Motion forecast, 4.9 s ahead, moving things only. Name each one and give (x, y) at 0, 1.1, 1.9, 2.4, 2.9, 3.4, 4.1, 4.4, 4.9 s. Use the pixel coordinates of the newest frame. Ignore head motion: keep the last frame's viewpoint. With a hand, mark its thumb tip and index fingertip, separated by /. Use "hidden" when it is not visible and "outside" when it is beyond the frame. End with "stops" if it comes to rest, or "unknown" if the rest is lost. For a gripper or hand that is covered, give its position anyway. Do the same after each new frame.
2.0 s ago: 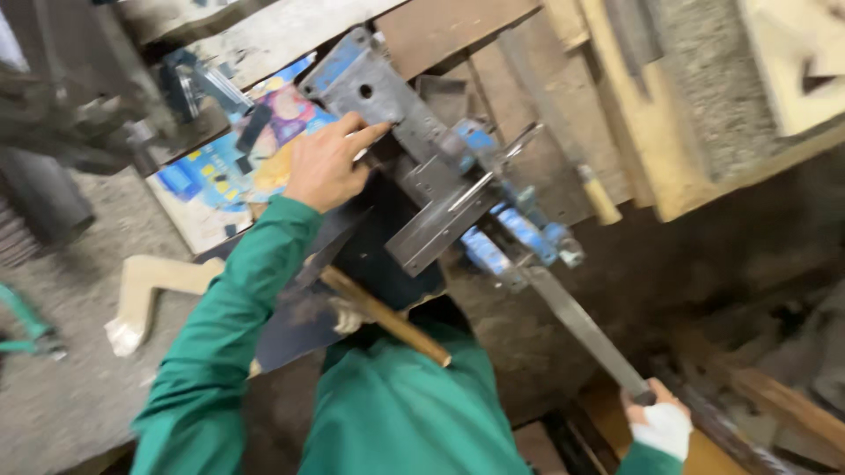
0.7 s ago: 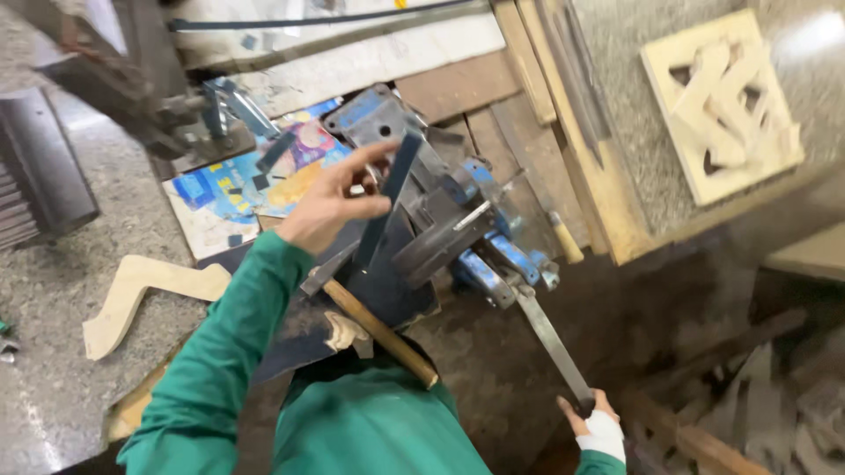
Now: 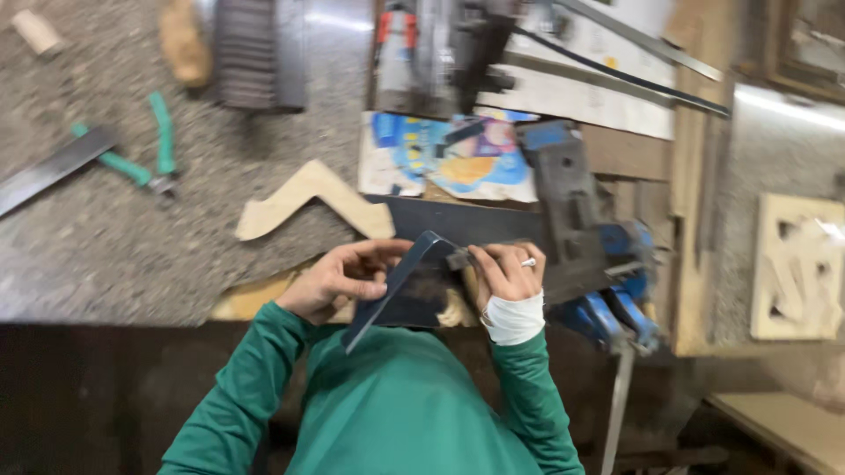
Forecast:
bent dark steel strip: (425, 243) (342, 178) (346, 177) (345, 170) (333, 167) (330, 168) (333, 166) (336, 167) (428, 171)
V-shaped plywood template: (314, 181) (336, 154) (340, 153) (339, 149) (332, 146) (330, 147) (335, 148) (340, 150) (368, 163)
left hand: (383, 291)/(407, 251) (329, 177)/(318, 157) (334, 174)/(323, 158) (332, 166)/(323, 158) (317, 175)/(312, 147) (280, 214)/(269, 183) (281, 223)/(291, 191) (283, 224)/(294, 191) (354, 214)/(371, 192)
right hand: (478, 258)/(473, 244) (381, 210)/(379, 184) (410, 217)/(398, 175) (383, 203)/(370, 169) (350, 177)/(338, 153) (352, 175)/(340, 151) (352, 173)/(339, 149) (352, 176)/(338, 149) (574, 281)/(601, 263)

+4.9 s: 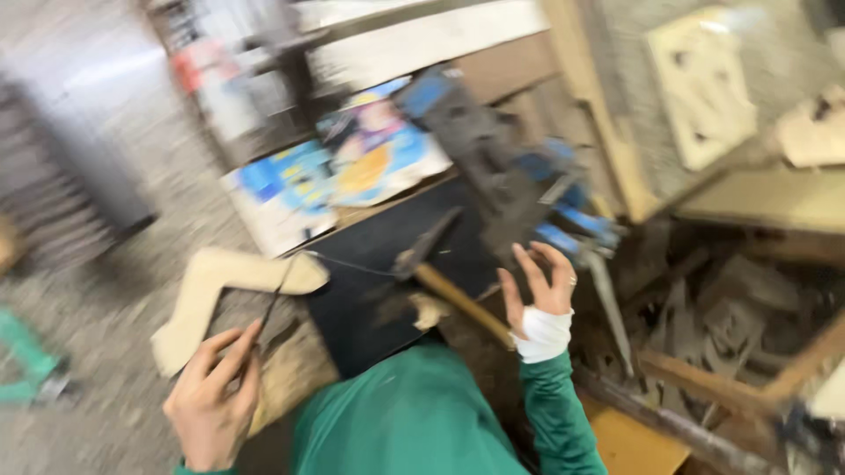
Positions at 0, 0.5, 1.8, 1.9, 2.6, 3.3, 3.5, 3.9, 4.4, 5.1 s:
bent dark steel strip: (298, 253) (475, 132) (527, 97) (526, 95) (522, 99) (540, 93) (572, 68) (481, 145) (211, 318) (183, 283)
V-shaped plywood template: (211, 268) (211, 268) (211, 268) (211, 268) (211, 268) (211, 268) (211, 268) (211, 268) (211, 268) (172, 263)
long steel bender lever: (610, 310) (551, 290) (555, 288) (558, 292) (551, 289) (555, 285) (560, 289) (570, 266) (602, 261) (602, 261)
left hand: (249, 354)/(250, 324) (451, 203)/(455, 179) (490, 140)/(504, 123) (490, 140)/(504, 123) (481, 144)/(497, 125) (488, 140)/(495, 126) (507, 135)/(517, 119) (422, 262)/(424, 224) (177, 433)/(176, 403) (162, 372)/(120, 353)
right hand: (501, 272)/(516, 246) (575, 326)/(592, 323) (602, 329)/(610, 332) (600, 328)/(609, 331) (601, 334)/(611, 326) (600, 334)/(605, 326) (601, 335)/(605, 327) (598, 299)/(609, 285) (374, 321)/(366, 305) (219, 268)/(179, 248)

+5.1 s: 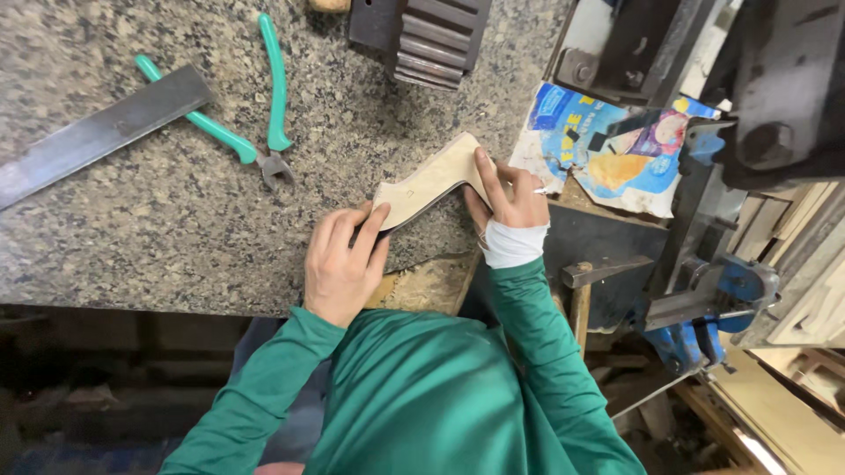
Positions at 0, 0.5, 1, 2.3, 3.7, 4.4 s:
bent dark steel strip: (458, 185) (462, 182) (461, 183) (714, 293) (817, 270) (827, 277)
V-shaped plywood template: (459, 158) (466, 155) (464, 155) (495, 221) stops
long steel bender lever: (647, 398) (647, 398) (647, 398) (602, 395) (616, 402) (617, 411)
left hand: (383, 237)/(383, 202) (373, 240)/(384, 207) (367, 249)/(406, 212) (638, 343)/(668, 313) (745, 277)/(768, 274) (756, 279)/(778, 275)
right hand: (470, 187)/(477, 153) (475, 190)/(478, 155) (473, 189)/(477, 153) (582, 428)/(604, 435) (595, 447)/(595, 436) (593, 441)/(595, 441)

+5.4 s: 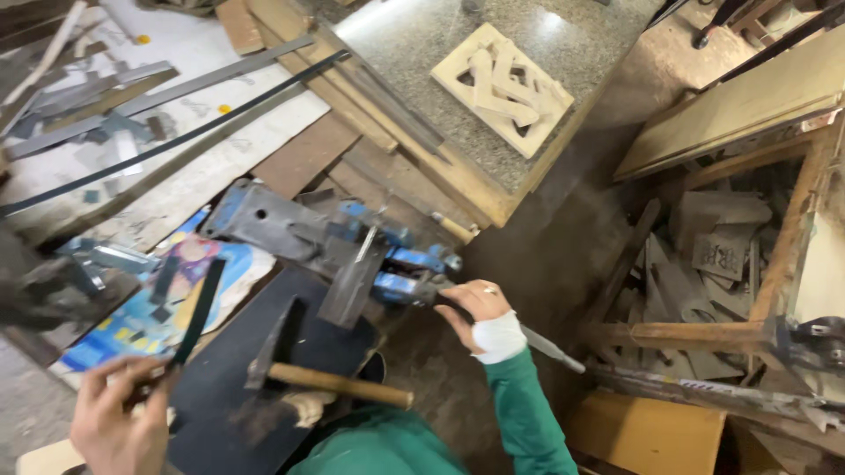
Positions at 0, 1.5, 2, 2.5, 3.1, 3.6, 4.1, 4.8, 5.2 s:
bent dark steel strip: (211, 280) (27, 468) (31, 464) (32, 462) (38, 460) outside (227, 197) (313, 167) (308, 173)
long steel bender lever: (539, 342) (539, 342) (539, 342) (539, 342) (539, 342) (539, 342) (485, 304) (497, 325) (485, 328)
left hand: (173, 371)/(160, 364) outside outside outside outside outside (216, 281)/(207, 261) (279, 227)/(285, 209) (277, 230)/(285, 215)
right hand: (440, 309)/(447, 293) (72, 442)/(26, 440) (76, 437)/(27, 438) (78, 434)/(31, 433) (80, 435)/(41, 431) (77, 450)/(43, 439) (494, 339)/(521, 317) (553, 357)/(560, 349) (536, 356)/(542, 354)

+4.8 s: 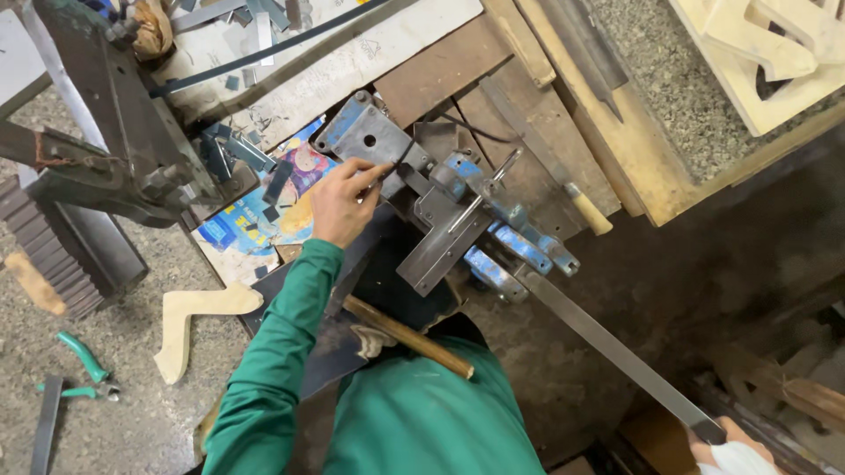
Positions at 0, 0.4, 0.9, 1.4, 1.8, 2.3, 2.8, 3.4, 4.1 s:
bent dark steel strip: (433, 116) (428, 120) (433, 115) (429, 116) (426, 100) (414, 81) (365, 82) (185, 319) (159, 322)
long steel bender lever: (618, 351) (601, 345) (599, 335) (606, 342) (604, 332) (610, 329) (594, 328) (559, 319) (559, 319)
left hand: (376, 185)/(387, 166) (377, 186)/(388, 169) (379, 183)/(386, 168) (381, 189)/(390, 170) (379, 187)/(383, 173) (382, 174)/(379, 165) (352, 197)/(344, 185) (152, 408)/(145, 399) (162, 385)/(134, 372)
right hand: (679, 429)/(696, 421) (656, 411)/(666, 410) (656, 397)/(674, 404) (659, 404)/(675, 399) (666, 403)/(685, 407) (655, 404)/(667, 399) (606, 393)/(640, 376) (335, 358)/(328, 346) (198, 317)/(155, 306)

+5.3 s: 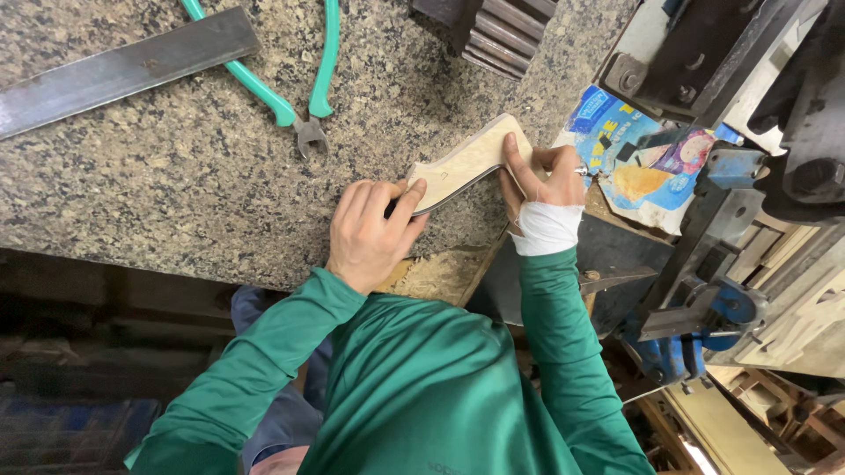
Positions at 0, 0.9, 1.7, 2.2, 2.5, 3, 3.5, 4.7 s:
bent dark steel strip: (494, 168) (505, 172) (525, 11) outside outside outside (553, 24) (496, 153)
V-shaped plywood template: (499, 139) (504, 142) (505, 161) (505, 161) (505, 161) (505, 161) (505, 161) (503, 121)
wooden-handled hammer: (588, 293) (588, 293) (569, 335) (558, 221) (542, 154) (561, 158) (562, 277) (595, 276)
left hand: (421, 216)/(422, 181) (420, 226)/(426, 195) (475, 142)/(471, 121) (489, 116)/(487, 92) (489, 119)/(482, 95) (480, 122)/(471, 100) (463, 165)/(460, 137) (423, 207)/(422, 171)
right hand: (504, 173)/(507, 136) (512, 207)/(544, 168) (560, 341)/(565, 318) (539, 264)/(590, 221) (536, 208)/(561, 148) (540, 202)/(583, 149) (537, 301)/(583, 262) (511, 153)/(507, 118)

